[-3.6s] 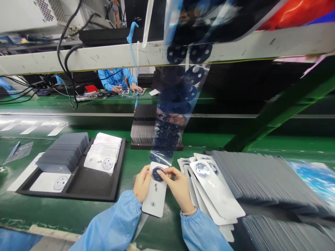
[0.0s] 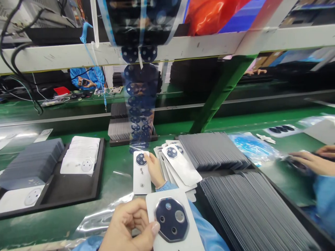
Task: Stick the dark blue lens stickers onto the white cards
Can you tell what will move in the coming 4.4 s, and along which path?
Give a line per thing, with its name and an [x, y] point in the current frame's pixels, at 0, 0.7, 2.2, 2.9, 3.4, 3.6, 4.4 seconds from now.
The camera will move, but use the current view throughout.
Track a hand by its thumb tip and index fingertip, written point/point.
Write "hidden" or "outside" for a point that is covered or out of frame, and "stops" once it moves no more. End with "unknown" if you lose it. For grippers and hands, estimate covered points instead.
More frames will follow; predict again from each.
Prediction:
white phone-back card with blue lens sticker: [176, 236] [177, 236] [167, 231] [168, 232] [167, 231] [163, 224] [163, 228]
left hand: [168, 226]/[159, 220] [162, 221]/[159, 218] [153, 215]/[154, 215] [153, 215]/[154, 217] [152, 214]/[153, 218] [150, 209]/[152, 211] [149, 212]/[157, 200]

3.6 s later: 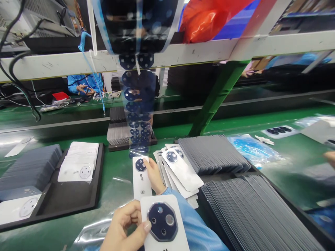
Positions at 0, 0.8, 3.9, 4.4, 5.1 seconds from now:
white phone-back card: [142, 178] [142, 179] [157, 174] [146, 177] [146, 176]
white phone-back card with blue lens sticker: [165, 236] [166, 241] hidden [131, 182] [131, 181]
dark blue lens sticker: [141, 165] [140, 165] [152, 162] [142, 168] [143, 168]
left hand: [151, 219]/[154, 220] [151, 224]/[158, 209] unknown

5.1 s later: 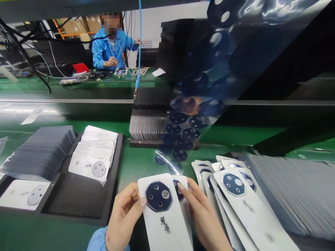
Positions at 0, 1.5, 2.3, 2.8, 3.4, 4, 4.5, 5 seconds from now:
white phone-back card with blue lens sticker: [165, 224] [155, 206] [99, 243] outside outside outside outside outside
left hand: [146, 195]/[146, 205] [138, 180]/[143, 181] [87, 215]/[100, 220] outside outside/[7, 229] outside outside outside
right hand: [179, 185]/[175, 176] [177, 185]/[181, 172] unknown

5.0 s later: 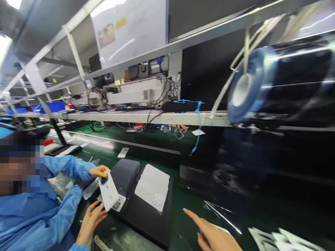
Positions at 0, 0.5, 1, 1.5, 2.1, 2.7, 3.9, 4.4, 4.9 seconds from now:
white phone-back card: hidden outside outside outside outside outside [256, 243] outside outside
white phone-back card: hidden hidden hidden hidden hidden [158, 191] [158, 191] [152, 193] [149, 192]
dark blue lens sticker: hidden [220, 236] [217, 231] [215, 235] [226, 232] [239, 239] [244, 223] outside outside
clear film strip of lens stickers: [230, 174] [230, 174] [230, 174] [230, 174] [230, 174] [230, 174] [230, 174] [230, 174] [242, 166]
left hand: [106, 206]/[100, 202] [218, 229]/[213, 222] [210, 219]/[206, 211] [209, 229]/[208, 215] [226, 232]/[211, 211] [241, 245]/[228, 232] [211, 211]/[213, 214] [158, 205]/[156, 185] [161, 188]/[158, 184]
right hand: [203, 234]/[185, 212] [223, 249]/[233, 238] [224, 245]/[231, 232] outside/[229, 236] [233, 236]/[235, 232] [236, 227]/[234, 230] outside/[257, 226] outside/[278, 235] [231, 228]/[236, 216]

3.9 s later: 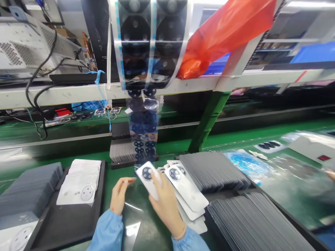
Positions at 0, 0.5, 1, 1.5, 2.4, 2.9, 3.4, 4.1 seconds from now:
white phone-back card: [152, 183] [186, 188] stops
white phone-back card: [76, 194] [75, 198] [64, 203] [114, 202] [123, 214] [129, 207] [132, 205] [128, 199]
dark blue lens sticker: [148, 174] [175, 172] stops
clear film strip of lens stickers: [143, 129] [143, 129] [143, 134] [139, 138] [142, 136] [139, 135] [140, 134] [141, 130]
left hand: [127, 180]/[130, 180] [89, 202]/[84, 183] [86, 185]/[82, 183] [109, 178]/[111, 180] [122, 183]/[126, 187] [129, 186]/[131, 191] [131, 183]/[132, 185] [119, 181]/[120, 179]
right hand: [156, 192]/[151, 172] [156, 186]/[160, 170] [144, 181]/[147, 170] [144, 180]/[144, 173] [150, 175]/[150, 169] [146, 181]/[147, 170] [147, 183]/[143, 179] [148, 179]/[151, 178]

